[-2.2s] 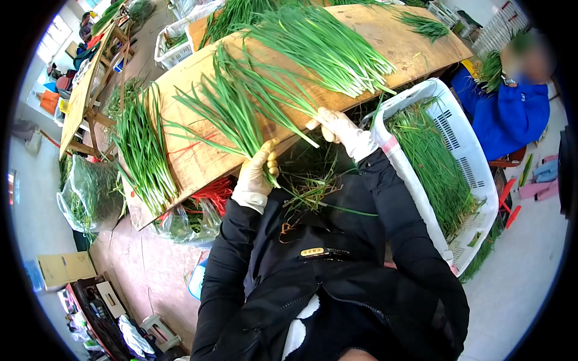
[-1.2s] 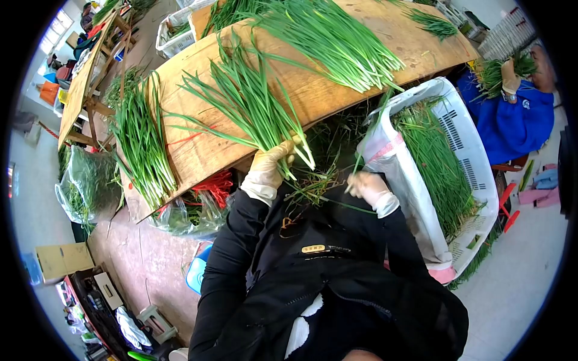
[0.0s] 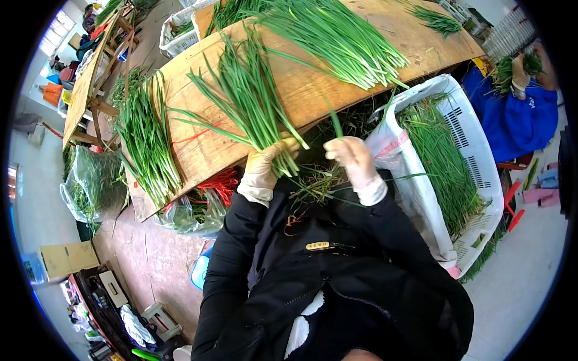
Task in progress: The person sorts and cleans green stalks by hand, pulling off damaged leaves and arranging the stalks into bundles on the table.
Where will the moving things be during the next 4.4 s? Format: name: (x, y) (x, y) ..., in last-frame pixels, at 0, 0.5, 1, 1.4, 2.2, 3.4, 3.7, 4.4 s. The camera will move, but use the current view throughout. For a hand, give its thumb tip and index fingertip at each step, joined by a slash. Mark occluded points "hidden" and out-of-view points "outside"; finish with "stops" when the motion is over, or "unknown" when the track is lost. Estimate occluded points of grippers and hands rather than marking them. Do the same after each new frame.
bunch of green chives: (251, 104) (249, 100) (242, 97) (226, 92) (222, 106) stops
thin bunch of green chives: hidden hidden hidden hidden (279, 110) (267, 113) (273, 115) (266, 129)
left hand: (282, 143)/(286, 135) (282, 142)/(285, 139) (270, 135)/(279, 127) (257, 133)/(250, 122) (298, 129)/(303, 124) (301, 129)/(300, 123) (313, 135)/(310, 129) (271, 151)/(302, 148)
right hand: (338, 145)/(331, 146) (292, 144)/(295, 147) (364, 82)/(366, 71) (327, 107)/(335, 108) (334, 135)/(319, 153) (317, 223)/(313, 226) (326, 174)/(329, 150) (359, 150)/(362, 141)

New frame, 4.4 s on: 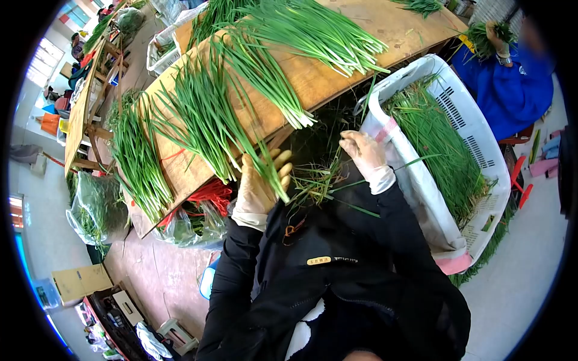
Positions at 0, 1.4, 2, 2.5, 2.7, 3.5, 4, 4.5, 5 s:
thin bunch of green chives: (239, 135) (255, 104) (258, 114) (269, 123) (265, 125) (238, 120) (223, 122) (234, 95) (222, 114)
left hand: (245, 156)/(280, 150) (291, 129)/(293, 126) (290, 138)/(292, 132) (296, 144)/(303, 129) (296, 145)/(299, 132) (261, 133)/(281, 132) (251, 130)/(262, 123) (270, 111)/(275, 109) (252, 124)/(255, 116)
right hand: (342, 144)/(345, 134) (308, 142)/(306, 143) (337, 172)/(332, 183) (306, 160)/(316, 158) (305, 154)/(309, 160) (296, 131)/(309, 122) (309, 81)/(306, 90) (305, 119)/(306, 120) (330, 103)/(338, 109)

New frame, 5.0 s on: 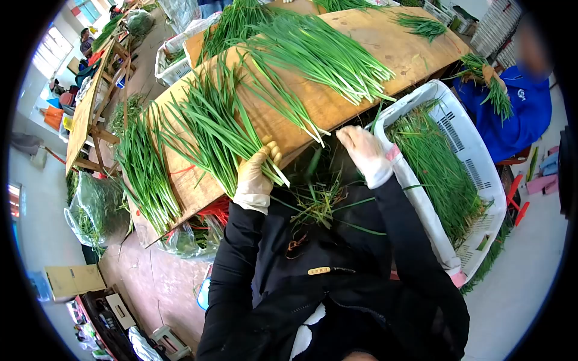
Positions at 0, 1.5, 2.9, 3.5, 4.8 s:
bunch of green chives: (212, 134) (208, 131) (198, 129) (202, 137) (258, 146)
left hand: (266, 148)/(268, 139) (248, 152)/(245, 145) (223, 151)/(226, 140) (220, 164)/(220, 158) (276, 186)/(288, 177)
right hand: (340, 132)/(347, 137) (315, 126)/(317, 118) (240, 192)/(233, 176) (232, 173)/(231, 160) (374, 199)/(363, 205)

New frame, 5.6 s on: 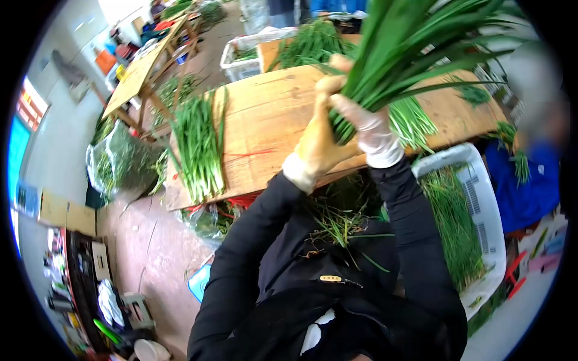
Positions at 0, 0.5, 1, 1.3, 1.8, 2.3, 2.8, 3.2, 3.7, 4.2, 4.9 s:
bunch of green chives: (393, 59) (348, 61) (334, 76) (302, 112) (234, 131) (218, 140) (208, 140) (211, 143) (203, 141) (196, 150) (190, 145)
left hand: (364, 148)/(337, 88) (322, 118)/(329, 108) (308, 148)/(315, 118) (281, 162)/(315, 158) (253, 201)/(261, 189) (169, 183)/(176, 182) (203, 178)/(199, 165) (202, 176)/(202, 175) (212, 257)/(210, 254) (170, 195)/(170, 188) (207, 169)/(191, 142)
right hand: (336, 101)/(341, 66) (309, 126)/(313, 102) (313, 104)/(304, 92) (303, 106)/(285, 100) (229, 120)/(223, 123) (204, 120)/(201, 126) (199, 124)/(191, 129) (201, 132)/(195, 135) (191, 121)/(182, 129) (183, 132)/(181, 134) (221, 117)/(220, 107)

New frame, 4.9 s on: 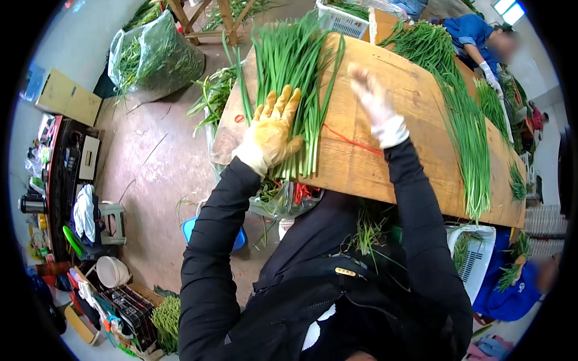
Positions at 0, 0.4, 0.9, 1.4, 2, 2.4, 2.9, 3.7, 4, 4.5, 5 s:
stack of cleaned green chives: (287, 99) (291, 95) (296, 89) (310, 86) (300, 93) stops
loose pile of green chives: (468, 143) (468, 143) (468, 143) (471, 152) (458, 150) (451, 162) (466, 172) stops
fanned bunch of green chives: hidden hidden hidden hidden hidden hidden (436, 180) (409, 175) (412, 183) (416, 178) (418, 184)
left hand: (298, 138)/(296, 92) (296, 131)/(248, 84) (309, 159)/(289, 101) (332, 162)/(334, 108) (432, 229)/(424, 218) (445, 218)/(444, 216) (420, 213)/(420, 212) (391, 218)/(391, 218) (394, 225)/(393, 221) (404, 227)/(404, 222) (407, 230)/(411, 227)
right hand: (352, 84)/(351, 69) (379, 152)/(380, 137) (342, 178)/(344, 154) (473, 201)/(490, 200) (449, 201)/(471, 189) (453, 211)/(474, 196) (436, 227)/(444, 214) (399, 231)/(405, 224) (415, 240)/(420, 235) (411, 239)/(410, 242) (404, 251)/(396, 248)

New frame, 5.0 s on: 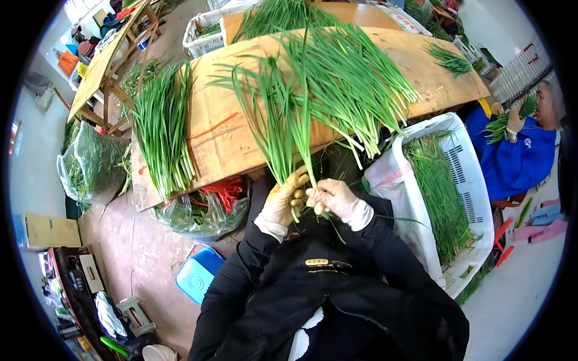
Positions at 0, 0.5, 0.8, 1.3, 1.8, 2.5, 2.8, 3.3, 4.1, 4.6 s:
fanned bunch of green chives: (275, 128) (272, 154) (267, 173) (266, 176) (266, 178) (264, 178) (263, 179) (225, 66) (235, 132) (251, 128)
left hand: (292, 174)/(306, 169) (279, 208)/(291, 205) (266, 231)/(275, 227) (268, 234)/(272, 227) (267, 234)/(272, 226) (265, 234)/(267, 227) (260, 232)/(264, 223) (251, 114)/(265, 94) (266, 177)/(271, 165) (287, 160)/(290, 156)
right hand: (313, 194)/(309, 197) (315, 133)/(321, 131) (340, 66)/(338, 72) (271, 95)/(277, 91) (297, 151)/(307, 136) (264, 75)/(272, 76) (378, 51)/(368, 49) (351, 137)/(371, 121) (349, 134)/(352, 135) (305, 185)/(315, 183)

